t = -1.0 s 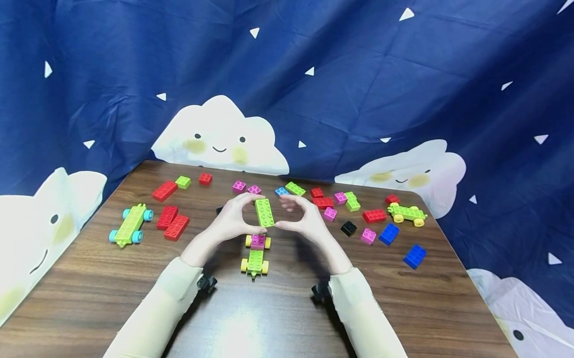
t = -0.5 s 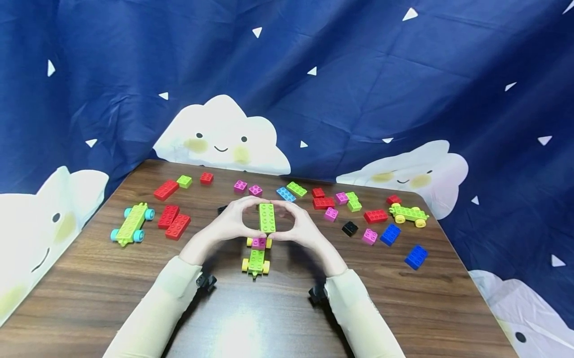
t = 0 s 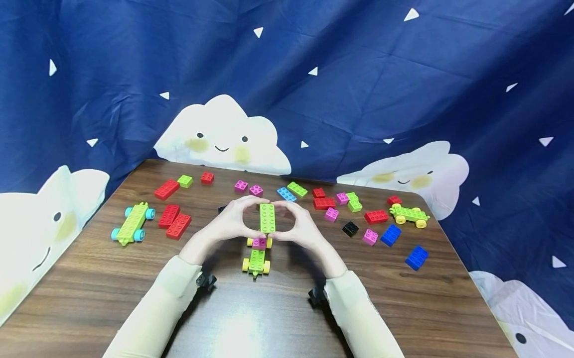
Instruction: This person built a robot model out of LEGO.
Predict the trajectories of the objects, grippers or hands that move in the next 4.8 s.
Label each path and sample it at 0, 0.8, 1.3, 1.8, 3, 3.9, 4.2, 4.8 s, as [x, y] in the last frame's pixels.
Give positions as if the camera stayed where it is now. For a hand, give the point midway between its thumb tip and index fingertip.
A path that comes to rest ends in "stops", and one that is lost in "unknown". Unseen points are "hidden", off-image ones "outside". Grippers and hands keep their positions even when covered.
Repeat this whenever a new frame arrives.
long lime green brick: [267, 218] [264, 221] [262, 222] [260, 230] [260, 235] [260, 244] stops
left hand: [274, 218] [269, 221] [266, 222] [265, 230] [263, 236] [262, 246] stops
right hand: [278, 219] [274, 222] [273, 223] [271, 231] [270, 236] [271, 245] stops

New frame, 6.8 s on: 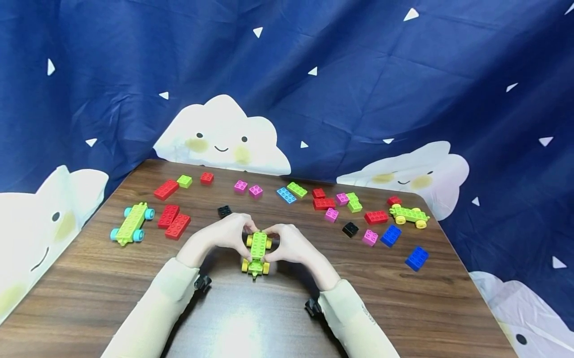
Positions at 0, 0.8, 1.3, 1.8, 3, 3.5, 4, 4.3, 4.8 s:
left hand: [261, 247] [261, 247] [261, 247] [261, 247] [262, 247] [262, 244] [260, 228] [249, 203] [226, 167]

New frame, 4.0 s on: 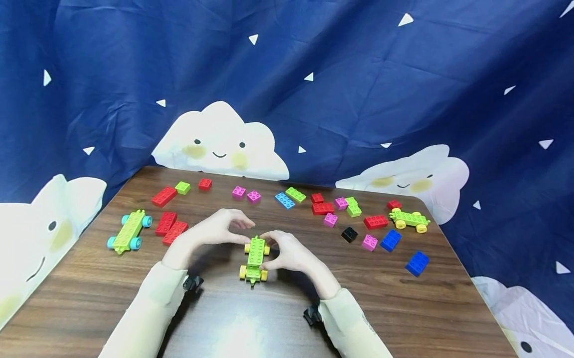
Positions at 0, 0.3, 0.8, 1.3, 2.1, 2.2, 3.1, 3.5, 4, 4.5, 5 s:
small red square brick: [205, 184] [205, 184] [205, 184] [205, 184] [205, 184] [205, 184] [207, 187] [209, 187] [214, 183] [233, 183] [247, 200]
left hand: [258, 234] [246, 208] [223, 173] [218, 165] [214, 181] [214, 182] [212, 187] [213, 189] [220, 187] [237, 186] [252, 202]

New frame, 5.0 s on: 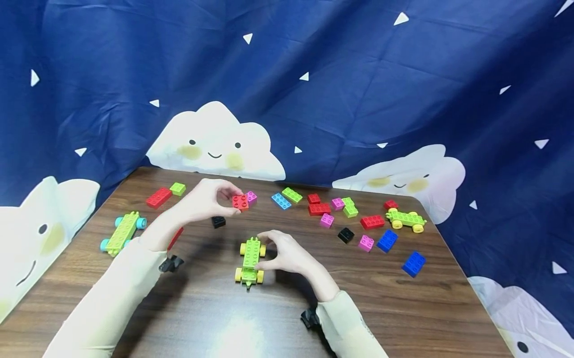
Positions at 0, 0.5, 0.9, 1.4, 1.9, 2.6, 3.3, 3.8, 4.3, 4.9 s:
small red square brick: [240, 202] [250, 225] [254, 233] [255, 236] [254, 236] [253, 237] stops
left hand: [247, 203] [257, 227] [260, 234] [262, 237] [260, 237] [257, 237] [257, 241] stops
right hand: [263, 250] [269, 232] [267, 233] [266, 236] [266, 236] [265, 238] [264, 242] stops

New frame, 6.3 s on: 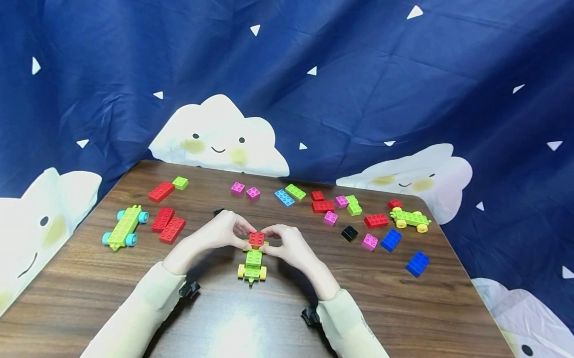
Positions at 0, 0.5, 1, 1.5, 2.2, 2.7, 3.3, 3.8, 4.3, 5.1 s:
long lime green brick: [254, 256] [254, 256] [254, 256] [254, 256] [254, 256] [254, 256] [239, 248] [229, 247] stops
green car base with yellow wheels and pink brick: [253, 266] [253, 266] [253, 266] [253, 266] [253, 266] [253, 266] [237, 260] [227, 259] stops
small red square brick: [257, 239] [257, 238] [257, 237] [257, 238] [257, 239] [256, 239] [242, 231] [231, 230] stops
left hand: [259, 240] [261, 238] [260, 238] [260, 239] [260, 240] [258, 239] [245, 232] [233, 232] stops
right hand: [267, 240] [268, 238] [268, 237] [267, 239] [268, 240] [267, 240] [253, 233] [243, 232] stops

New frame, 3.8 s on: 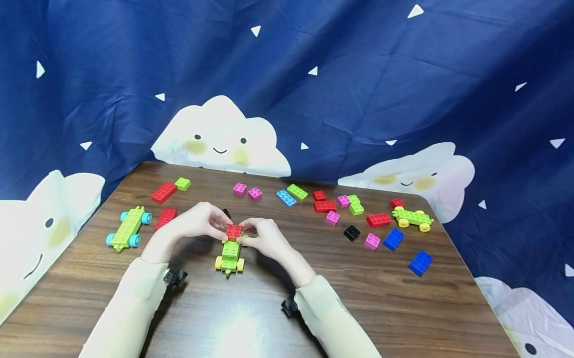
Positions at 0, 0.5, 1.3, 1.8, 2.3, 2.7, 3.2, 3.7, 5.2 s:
right hand: [245, 232] [241, 232] [241, 232] [251, 226] [305, 205] [368, 190] [414, 188] [423, 198] [416, 215]

